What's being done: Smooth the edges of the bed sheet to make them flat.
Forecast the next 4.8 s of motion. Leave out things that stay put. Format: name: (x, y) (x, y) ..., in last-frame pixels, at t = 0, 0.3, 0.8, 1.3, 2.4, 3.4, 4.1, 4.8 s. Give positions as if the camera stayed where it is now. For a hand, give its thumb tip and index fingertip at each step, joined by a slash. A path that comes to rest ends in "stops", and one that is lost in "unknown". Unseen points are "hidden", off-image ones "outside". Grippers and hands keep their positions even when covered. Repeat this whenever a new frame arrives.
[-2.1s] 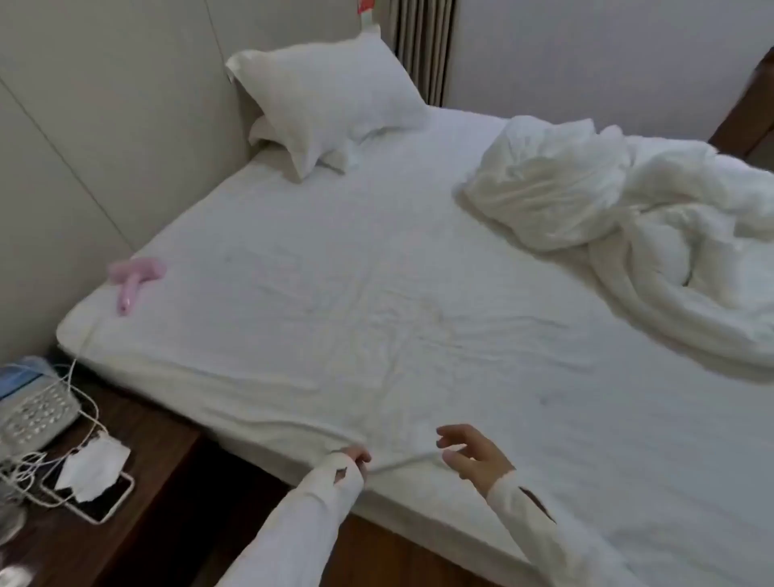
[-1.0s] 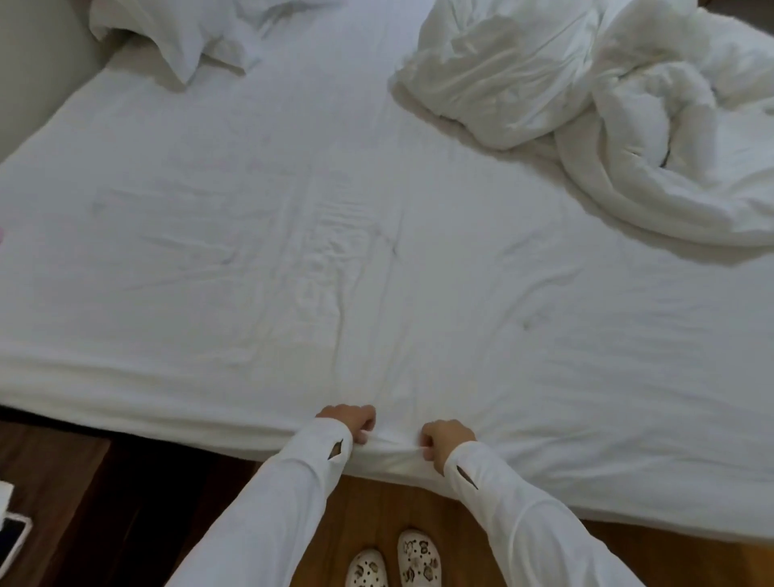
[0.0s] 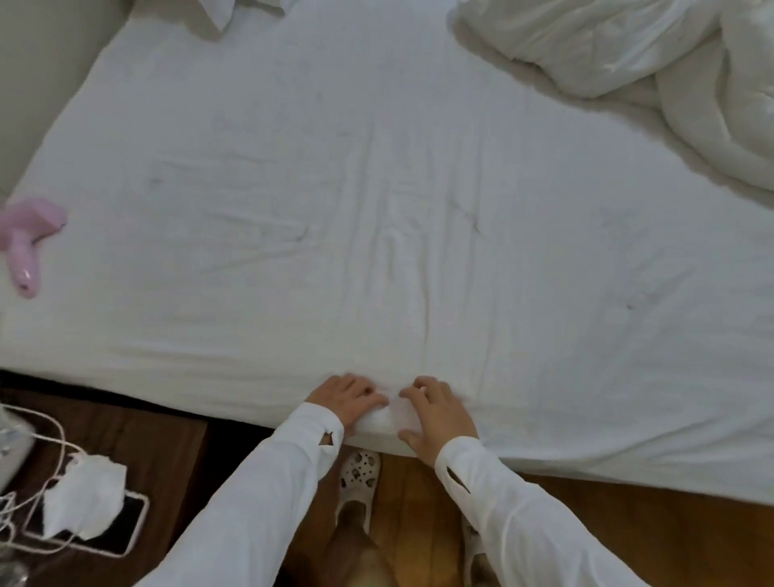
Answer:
white bed sheet: (399, 224) (351, 217) (326, 223) (330, 230) (576, 278) (619, 285) (686, 311) (713, 293)
left hand: (354, 420)/(385, 389) (277, 426)/(302, 377) (279, 404)/(278, 399) (279, 418)/(281, 410) (627, 453)/(613, 429) (639, 460)/(636, 458) outside/(756, 449) outside
right hand: (399, 427)/(400, 387) (341, 428)/(347, 384) (343, 408)/(345, 406) (344, 422)/(346, 416) (656, 466)/(666, 454) (695, 467)/(677, 453) outside outside

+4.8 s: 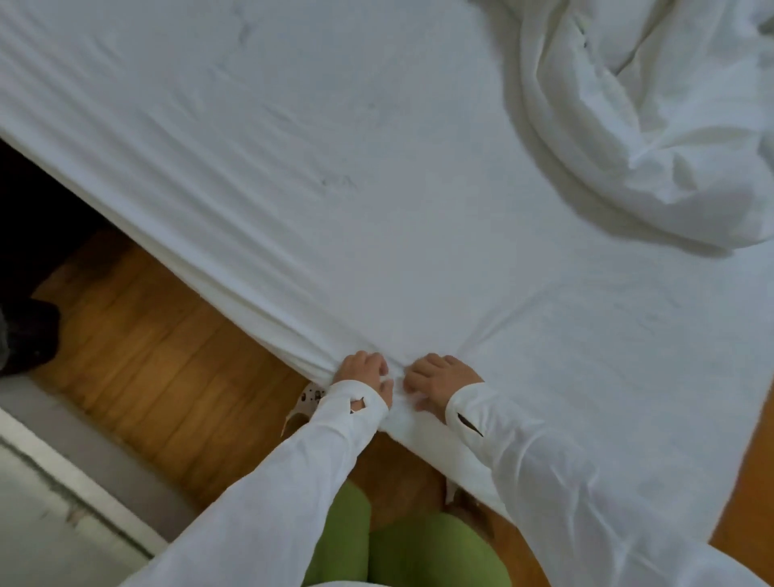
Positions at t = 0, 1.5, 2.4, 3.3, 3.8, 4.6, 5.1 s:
white bed sheet: (399, 200) (544, 354) (617, 375) (667, 429) (674, 446) (655, 393) (685, 366)
left hand: (388, 375)/(383, 366) (562, 479)/(528, 454) (598, 518)/(586, 513) outside/(635, 565) outside/(639, 581) (746, 472)/(724, 434) (747, 416)/(745, 418)
right hand: (424, 407)/(410, 387) (607, 497)/(579, 450) (631, 477)/(620, 480) (700, 554)/(679, 549) (682, 556)/(670, 545) (772, 409)/(736, 393) outside/(761, 350)

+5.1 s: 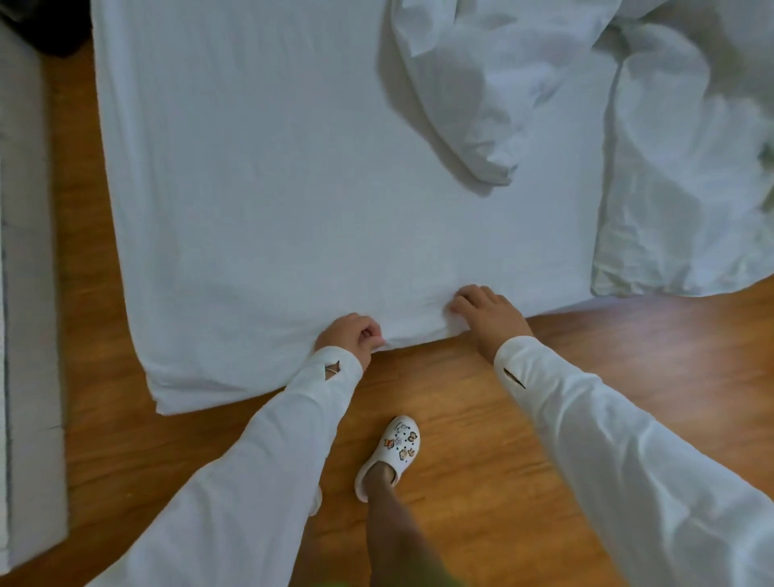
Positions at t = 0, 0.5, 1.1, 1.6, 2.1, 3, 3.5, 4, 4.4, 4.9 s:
white bed sheet: (314, 194) (313, 176) (372, 179) (502, 224) (502, 224) (636, 223) (672, 216) (681, 228) outside outside
crumpled white duvet: (599, 115) (599, 115) (599, 115) (591, 72) (569, 40) (538, 79) stops
left hand: (377, 336)/(376, 338) (375, 364)/(379, 364) (531, 312)/(532, 285) (654, 247)/(647, 209) (593, 159)/(585, 119) (630, 312)/(634, 282) (676, 269)/(653, 267) (660, 287)/(638, 280) outside outside
right hand: (473, 339)/(458, 314) (484, 328)/(472, 333) (557, 326)/(560, 270) (725, 257)/(729, 218) (645, 197)/(641, 146) (731, 270)/(738, 259) (750, 263)/(768, 257) (741, 266)/(744, 266) outside outside

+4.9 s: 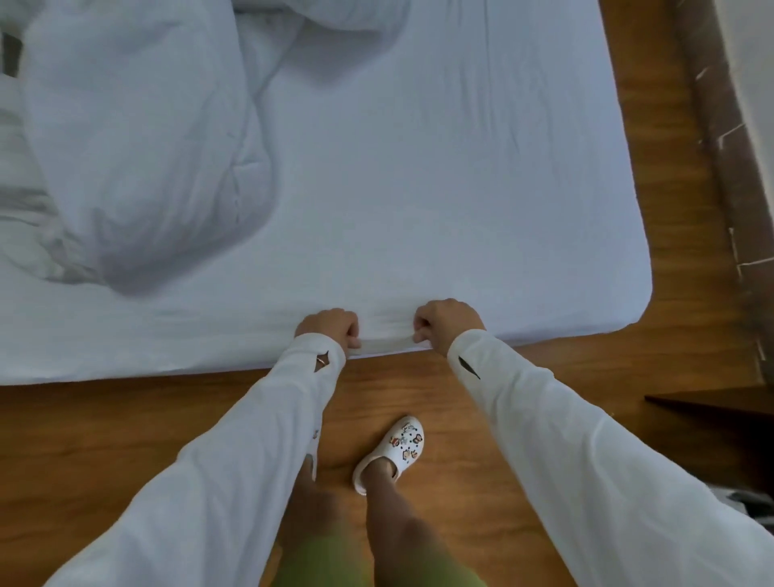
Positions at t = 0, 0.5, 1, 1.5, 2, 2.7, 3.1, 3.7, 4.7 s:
white bed sheet: (399, 194) (408, 174) (468, 161) (463, 148) (473, 96) (471, 99) (467, 84) (482, 22) (479, 6)
left hand: (347, 338)/(354, 336) (413, 328)/(403, 325) (591, 282)/(572, 258) (593, 293)/(583, 294) (611, 181)/(588, 166) (601, 128)/(586, 137) (611, 136)/(596, 143) (634, 77)/(607, 71) (596, 43)/(588, 47)
right hand: (418, 329)/(419, 328) (470, 327)/(459, 308) (621, 280)/(598, 255) (637, 271)/(620, 272) (635, 144)/(585, 136) (597, 69)/(588, 80) (598, 76)/(587, 85) (621, 17)/(586, 23) outside

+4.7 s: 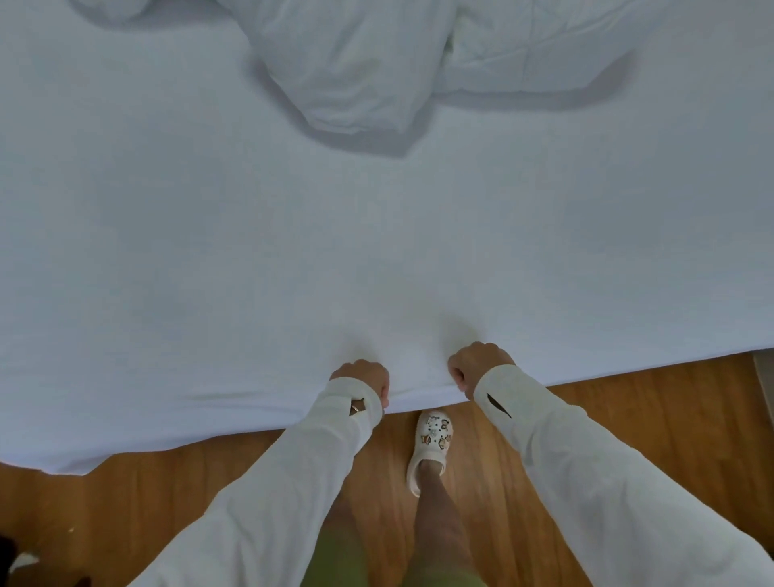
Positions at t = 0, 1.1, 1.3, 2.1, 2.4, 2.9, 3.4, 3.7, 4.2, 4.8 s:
white bed sheet: (387, 236) (310, 250) (302, 262) (419, 259) (541, 247) (616, 224) (645, 210) (665, 211) (730, 213) (761, 206)
left hand: (374, 396)/(380, 392) (258, 451)/(256, 429) (266, 413)/(266, 405) (433, 414)/(447, 382) (548, 370)/(558, 336) (629, 334)/(623, 313) (637, 348)/(620, 339) (664, 337)/(635, 330) outside outside
right hand: (476, 376)/(466, 380) (343, 404)/(338, 399) (352, 412)/(341, 404) (478, 410)/(450, 382) (596, 382)/(570, 352) (680, 325)/(667, 309) (674, 330)/(662, 331) (694, 326)/(680, 320) outside outside

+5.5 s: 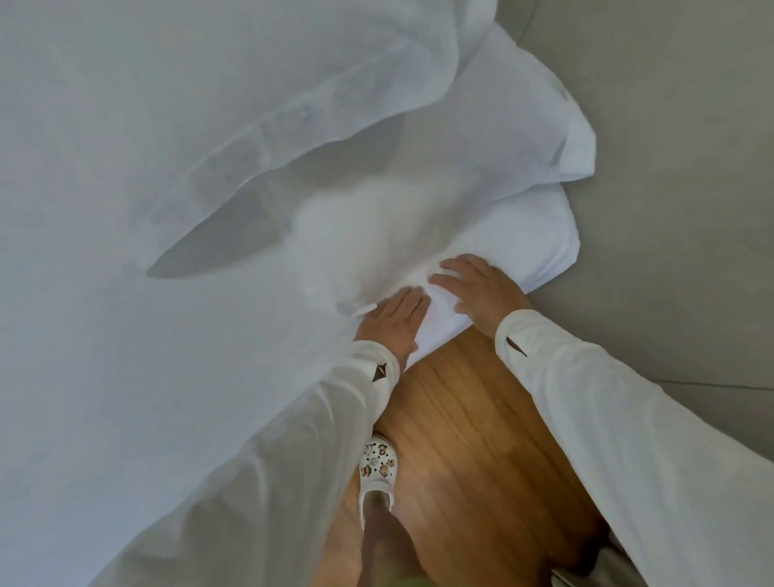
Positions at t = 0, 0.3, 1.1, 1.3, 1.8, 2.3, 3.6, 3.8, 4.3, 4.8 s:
white bed sheet: (157, 351) (224, 343) (505, 277) (503, 288) (506, 288) (516, 270) (31, 412) outside outside outside
left hand: (414, 338)/(424, 288) (461, 298)/(454, 247) (541, 263)/(562, 213) (546, 269)/(565, 212) (543, 270)/(559, 210) (531, 274)/(551, 208) (229, 486)/(232, 438) (95, 492)/(42, 464) outside outside
right hand: (462, 301)/(432, 271) (487, 281)/(481, 234) (566, 249)/(568, 254) (557, 252)/(550, 255) (565, 258)/(560, 266) (551, 260)/(544, 263) (260, 453)/(233, 414) (161, 445)/(148, 407) outside/(79, 564) outside

